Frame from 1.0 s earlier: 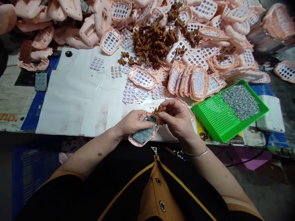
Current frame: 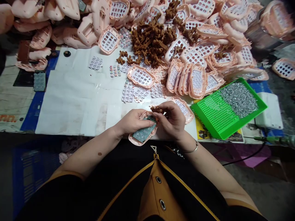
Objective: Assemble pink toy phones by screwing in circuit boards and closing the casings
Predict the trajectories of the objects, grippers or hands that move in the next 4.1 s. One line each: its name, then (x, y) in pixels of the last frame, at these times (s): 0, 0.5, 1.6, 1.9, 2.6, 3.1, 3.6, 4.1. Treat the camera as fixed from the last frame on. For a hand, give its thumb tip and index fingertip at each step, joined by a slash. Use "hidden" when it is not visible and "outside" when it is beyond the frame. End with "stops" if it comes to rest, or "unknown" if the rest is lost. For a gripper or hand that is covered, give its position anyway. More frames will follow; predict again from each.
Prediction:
pink toy phone back casing with circuit board: (143, 130) (143, 131) (142, 131) (142, 130) (142, 129) (144, 143) (136, 141) (140, 134)
brown plastic antlers: (156, 110) (157, 108) (154, 111) (153, 110) (150, 109) (153, 119) (139, 118) (137, 108)
pink toy phone front casing with keypad: (181, 110) (181, 110) (181, 110) (181, 110) (183, 112) (183, 111) (177, 114) (169, 126)
left hand: (155, 124)/(154, 122) (156, 125)/(157, 124) (154, 127)/(152, 125) (155, 123)/(155, 120) (150, 121)/(152, 118) (143, 142)/(153, 112) (131, 132)/(146, 120) (134, 128)/(147, 114)
right hand: (155, 114)/(156, 110) (156, 111)/(158, 106) (151, 115)/(155, 113) (161, 112)/(158, 110) (183, 118)/(184, 111) (176, 119)/(186, 107) (172, 119)/(183, 105) (163, 134)/(176, 113)

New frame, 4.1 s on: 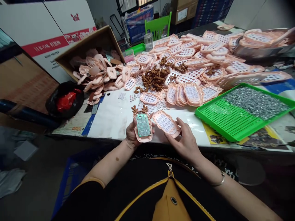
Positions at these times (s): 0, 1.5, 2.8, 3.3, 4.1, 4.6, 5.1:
pink toy phone back casing with circuit board: (143, 126) (152, 122) (153, 121) (155, 125) (156, 126) (156, 128) (166, 126)
brown plastic antlers: (140, 110) (150, 106) (154, 108) (156, 112) (154, 117) (155, 121) (167, 120)
pink toy phone front casing with keypad: (166, 124) (171, 124) (157, 121) (160, 127) (161, 126) (161, 127) (166, 122)
left hand: (136, 118)/(149, 116) (138, 109)/(159, 114) (151, 113)/(156, 110) (157, 121)/(159, 115) (157, 122)/(157, 119) (161, 129)/(157, 123) (165, 125)/(164, 124)
right hand: (166, 133)/(174, 117) (177, 127)/(166, 117) (149, 129)/(157, 116) (149, 135)/(153, 120) (157, 132)/(158, 124) (161, 131)/(160, 130) (166, 130)/(166, 127)

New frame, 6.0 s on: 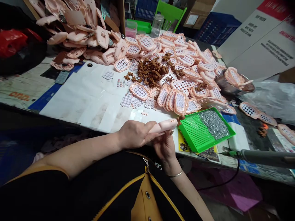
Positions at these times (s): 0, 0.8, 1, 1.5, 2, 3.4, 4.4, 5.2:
pink toy phone back casing with circuit board: (162, 126) (146, 119) (146, 121) (146, 120) (155, 127) (170, 136) (172, 137) (173, 136)
brown plastic antlers: (181, 119) (140, 101) (136, 103) (140, 107) (157, 125) (175, 121) (177, 122) (177, 122)
pink toy phone front casing with keypad: (164, 130) (143, 124) (142, 125) (143, 123) (155, 124) hidden hidden hidden
dark gray electric screwdriver: (265, 158) (265, 158) (265, 158) (265, 158) (265, 158) outside outside outside
left hand: (159, 136)/(156, 128) (147, 117)/(150, 115) (143, 115)/(147, 111) (149, 118)/(150, 117) (160, 132)/(162, 123) (179, 134)/(177, 133) (181, 135)/(179, 134) (182, 134)/(178, 133)
right hand: (170, 128)/(163, 120) (148, 136)/(146, 128) (145, 134)/(142, 129) (147, 133)/(148, 121) (158, 132)/(159, 125) (246, 126)/(257, 125) outside (268, 134)/(255, 125)

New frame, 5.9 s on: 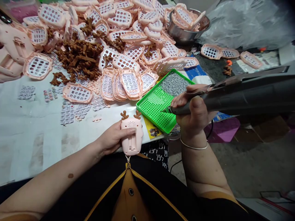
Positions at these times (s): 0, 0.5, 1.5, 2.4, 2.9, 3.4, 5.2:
pink toy phone back casing with circuit board: (131, 136) (132, 136) (131, 137) (132, 136) (131, 143) (128, 147) (132, 145)
brown plastic antlers: (131, 115) (132, 116) (131, 116) (132, 116) (137, 121) (131, 122) (135, 122)
dark gray electric screwdriver: (237, 97) (221, 116) (193, 126) (216, 79) (214, 104) (201, 131) hidden
left hand: (138, 130)/(138, 126) (140, 133)/(139, 127) (138, 133)/(139, 128) (139, 132)/(140, 129) (136, 127)/(131, 113) (136, 133)/(138, 133) (141, 142)/(136, 141)
right hand: (193, 100)/(184, 89) (248, 121)/(207, 102) (156, 147)/(151, 126) (166, 92)/(162, 85) (220, 105)/(187, 97) unknown

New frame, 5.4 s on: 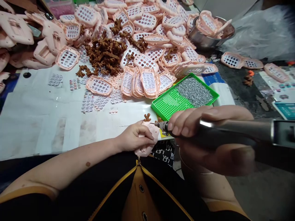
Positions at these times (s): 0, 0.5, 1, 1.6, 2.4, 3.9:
pink toy phone back casing with circuit board: (147, 139) (146, 138) (145, 139) (146, 138) (136, 120) (137, 121)
brown plastic antlers: (153, 119) (153, 120) (152, 120) (152, 120) (132, 102) (134, 103)
dark gray electric screwdriver: (240, 135) hidden (211, 140) (229, 135) (214, 137) (201, 138)
left hand: (155, 143)/(151, 141) (155, 151)/(152, 149) (154, 148)/(152, 147) (153, 146)/(151, 144) (144, 118)/(140, 118) (145, 120)/(142, 120)
right hand: (241, 154)/(213, 119) (223, 159)/(192, 122) (174, 154)/(169, 127) unknown

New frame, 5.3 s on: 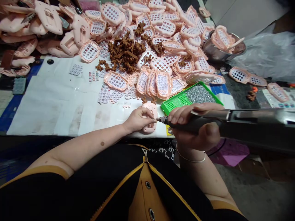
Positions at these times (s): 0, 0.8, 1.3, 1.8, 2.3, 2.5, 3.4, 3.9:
pink toy phone back casing with circuit board: (149, 117) (149, 117) (149, 117) (150, 118) (150, 118) (150, 118) (150, 116) (148, 111)
brown plastic antlers: (149, 100) (146, 99) (146, 101) (148, 101) (149, 100) (150, 101) (148, 96) (147, 93)
dark gray electric screwdriver: (237, 125) (231, 162) (219, 170) (208, 157) (242, 151) (241, 148) (199, 144) (244, 147)
left hand: (158, 121)/(152, 120) (152, 115)/(148, 100) (152, 114)/(146, 103) (152, 113)/(145, 103) (153, 113)/(148, 102) (153, 113)/(148, 102) (152, 119)/(152, 114) (152, 113)/(153, 110)
right hand: (208, 126)/(199, 114) (221, 171)/(204, 145) (191, 171)/(184, 148) (167, 149)/(167, 140) (204, 146)/(197, 131) (192, 140)/(189, 129) (208, 145)/(202, 127) (208, 142)/(202, 125)

